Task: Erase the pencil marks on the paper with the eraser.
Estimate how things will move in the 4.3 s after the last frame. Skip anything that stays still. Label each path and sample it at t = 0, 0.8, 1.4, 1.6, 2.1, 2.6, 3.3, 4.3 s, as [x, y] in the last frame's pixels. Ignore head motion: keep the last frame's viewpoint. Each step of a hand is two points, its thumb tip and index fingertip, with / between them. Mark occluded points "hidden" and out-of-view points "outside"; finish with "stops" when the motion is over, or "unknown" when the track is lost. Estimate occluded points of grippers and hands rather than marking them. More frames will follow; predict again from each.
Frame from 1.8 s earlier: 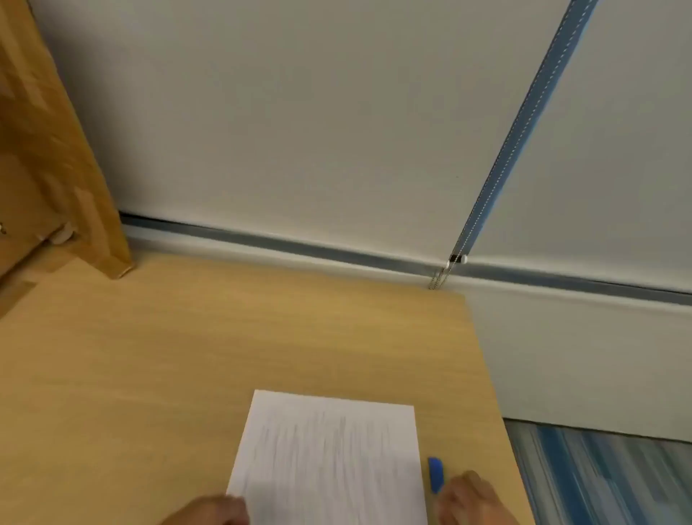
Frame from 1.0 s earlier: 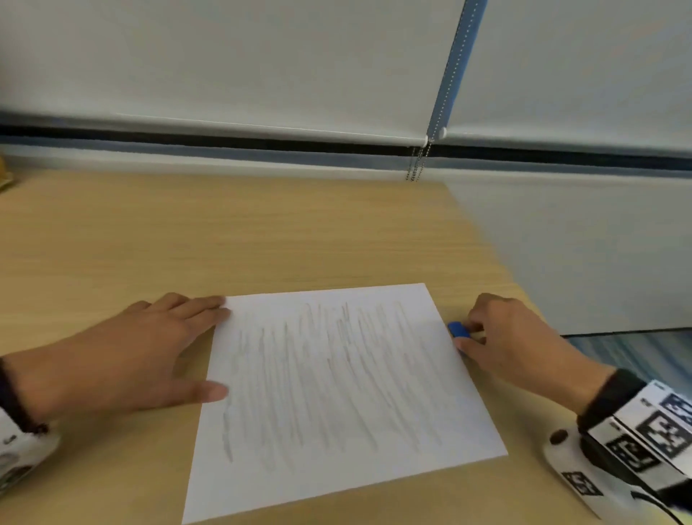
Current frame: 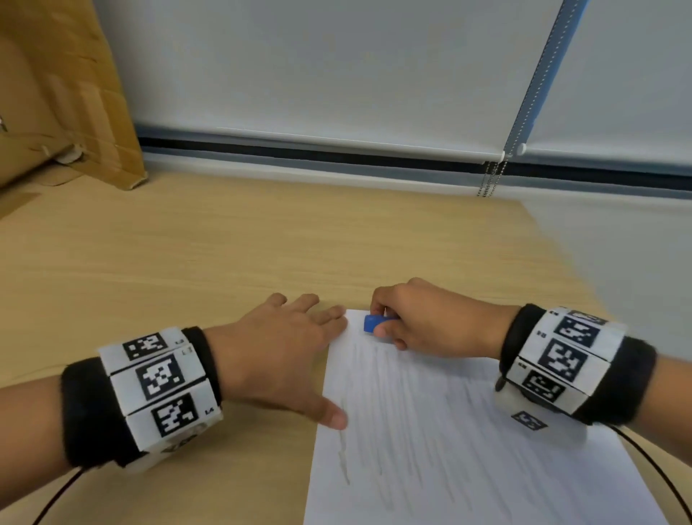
small blue eraser: [375, 324] [365, 342] [361, 334] [359, 333] [362, 333] [354, 376] [353, 369] [362, 390]
left hand: [349, 421]/[350, 314] [345, 427]/[351, 312] [345, 429]/[351, 310] [344, 430]/[351, 312] [343, 432]/[350, 311] [335, 447]/[349, 313] [331, 451]/[347, 313] [329, 451]/[347, 313]
right hand: [371, 327]/[380, 327] [357, 343]/[372, 342] [354, 336]/[378, 343] [352, 331]/[383, 338] [353, 332]/[390, 342] [346, 372]/[387, 373] [342, 362]/[385, 365] [354, 382]/[396, 383]

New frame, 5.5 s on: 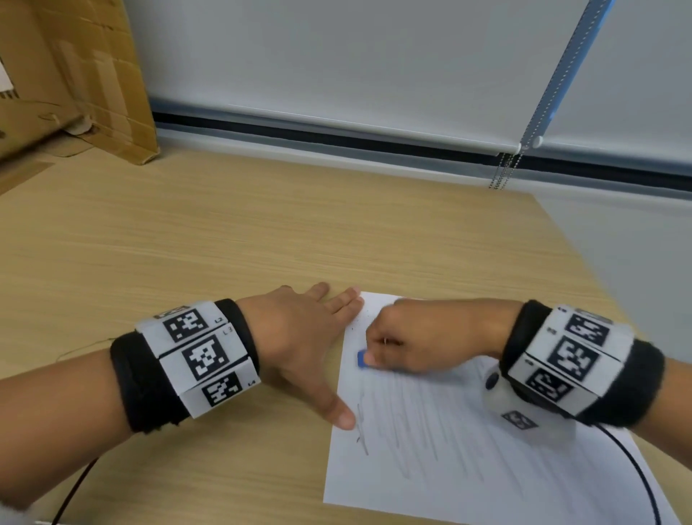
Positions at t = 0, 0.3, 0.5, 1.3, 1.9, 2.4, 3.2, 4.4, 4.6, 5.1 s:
small blue eraser: [364, 358] [363, 396] [365, 380] [366, 424] [368, 448] [360, 418] [361, 322] [381, 317] [381, 359] [370, 343]
left hand: [348, 428]/[363, 297] [344, 438]/[361, 298] [342, 441]/[360, 298] stops
right hand: [356, 355]/[399, 359] [355, 387]/[396, 389] [358, 374]/[396, 379] [357, 413]/[402, 413] [357, 440]/[405, 434] [350, 415]/[394, 418] [357, 314]/[392, 328] [374, 314]/[410, 325] [376, 356]/[414, 358] [365, 340]/[403, 346]

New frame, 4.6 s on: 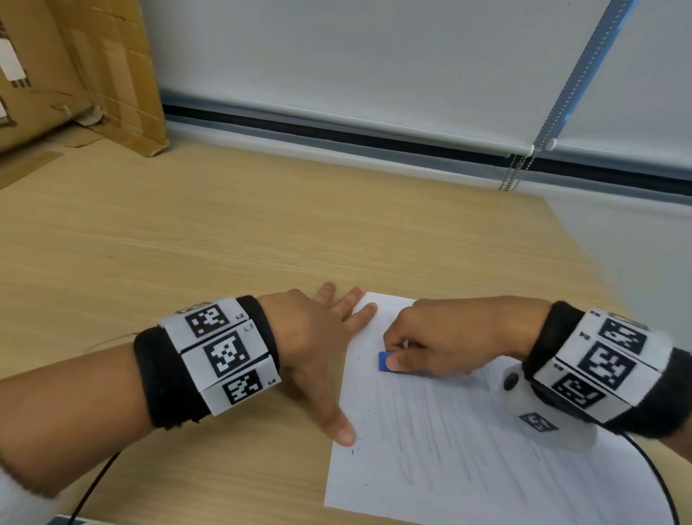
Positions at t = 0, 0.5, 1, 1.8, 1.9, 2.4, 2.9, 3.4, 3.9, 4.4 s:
small blue eraser: [386, 362] [376, 345] [375, 402] [367, 397] [370, 428] [378, 380] [392, 442] [393, 440] [394, 433] [384, 358]
right hand: [381, 358]/[419, 361] [370, 341]/[408, 349] [367, 393]/[410, 396] [357, 397]/[404, 397] [362, 427]/[407, 424] [366, 380]/[416, 381] [384, 432]/[431, 427] [388, 439]/[427, 438] [391, 431]/[435, 424] [378, 354]/[421, 355]

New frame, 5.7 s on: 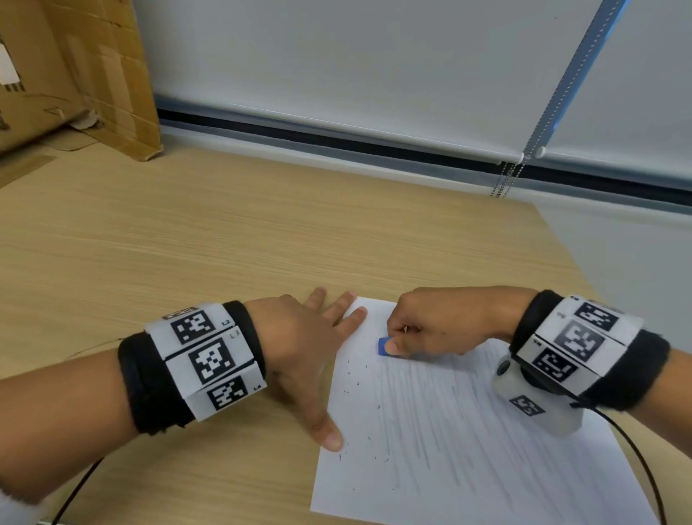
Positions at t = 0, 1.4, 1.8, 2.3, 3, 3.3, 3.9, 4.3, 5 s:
small blue eraser: [385, 346] [388, 350] [385, 331] [377, 365] [386, 375] [385, 384] [385, 415] [376, 409] [406, 485]
left hand: [329, 451]/[365, 306] [354, 449]/[373, 306] [360, 447]/[374, 305] [361, 446]/[373, 304] [358, 450]/[372, 306] [359, 450]/[373, 306] [355, 460]/[376, 310] stops
right hand: [379, 341]/[420, 344] [381, 342]/[423, 345] [378, 328]/[418, 335] [372, 361]/[416, 365] [379, 369]/[427, 376] [380, 382]/[426, 387] [379, 413]/[424, 418] [370, 412]/[414, 416] [402, 474]/[445, 468]

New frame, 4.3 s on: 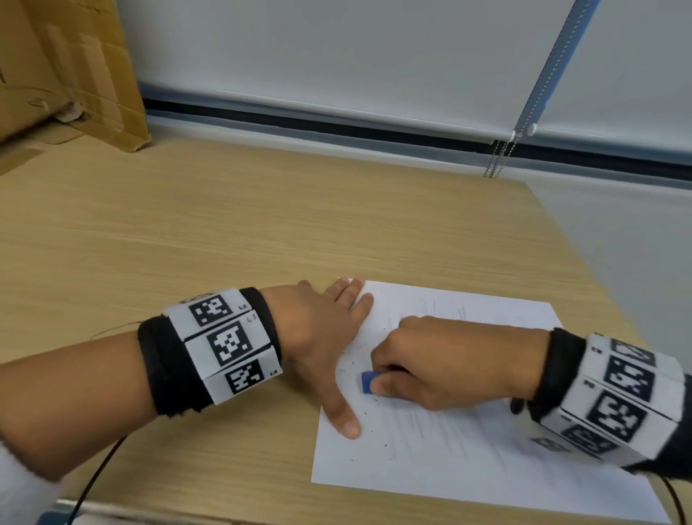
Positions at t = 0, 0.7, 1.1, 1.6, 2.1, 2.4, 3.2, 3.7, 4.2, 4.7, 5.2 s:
small blue eraser: [370, 382] [400, 451] [388, 421] [383, 393] [383, 360] [388, 360] [389, 298] [385, 324] [390, 303] [391, 328] [391, 353]
right hand: [364, 384]/[407, 387] [395, 441]/[437, 434] [384, 421]/[425, 418] [379, 388]/[421, 384] [374, 354]/[421, 353] [380, 352]/[425, 350] [382, 297]/[421, 306] [378, 317]/[418, 323] [384, 304]/[422, 312] [385, 322]/[429, 326] [386, 350]/[431, 349]

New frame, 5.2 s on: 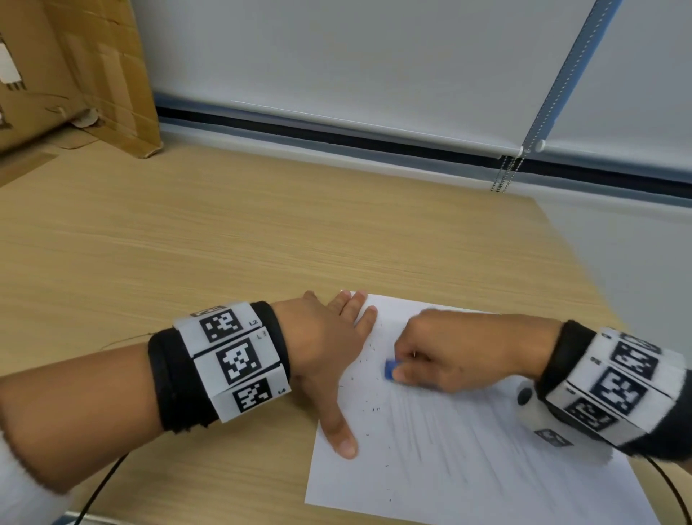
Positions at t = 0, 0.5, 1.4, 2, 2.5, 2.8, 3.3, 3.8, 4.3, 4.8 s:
small blue eraser: [391, 370] [381, 384] [401, 431] [413, 471] [383, 369] [390, 394] [397, 377] [385, 336] [396, 366] [412, 437]
left hand: [340, 449]/[373, 301] [342, 450]/[373, 302] [344, 455]/[386, 309] [341, 457]/[383, 310] [344, 453]/[372, 303] [346, 452]/[366, 301] [343, 454]/[376, 306] [345, 458]/[372, 303] [346, 454]/[367, 301] [343, 451]/[363, 300]
right hand: [386, 367]/[432, 367] [375, 382]/[421, 382] [394, 421]/[440, 418] [411, 463]/[454, 449] [374, 366]/[418, 373] [391, 388]/[431, 386] [394, 370]/[437, 371] [377, 336]/[421, 341] [393, 368]/[436, 371] [404, 428]/[448, 427]

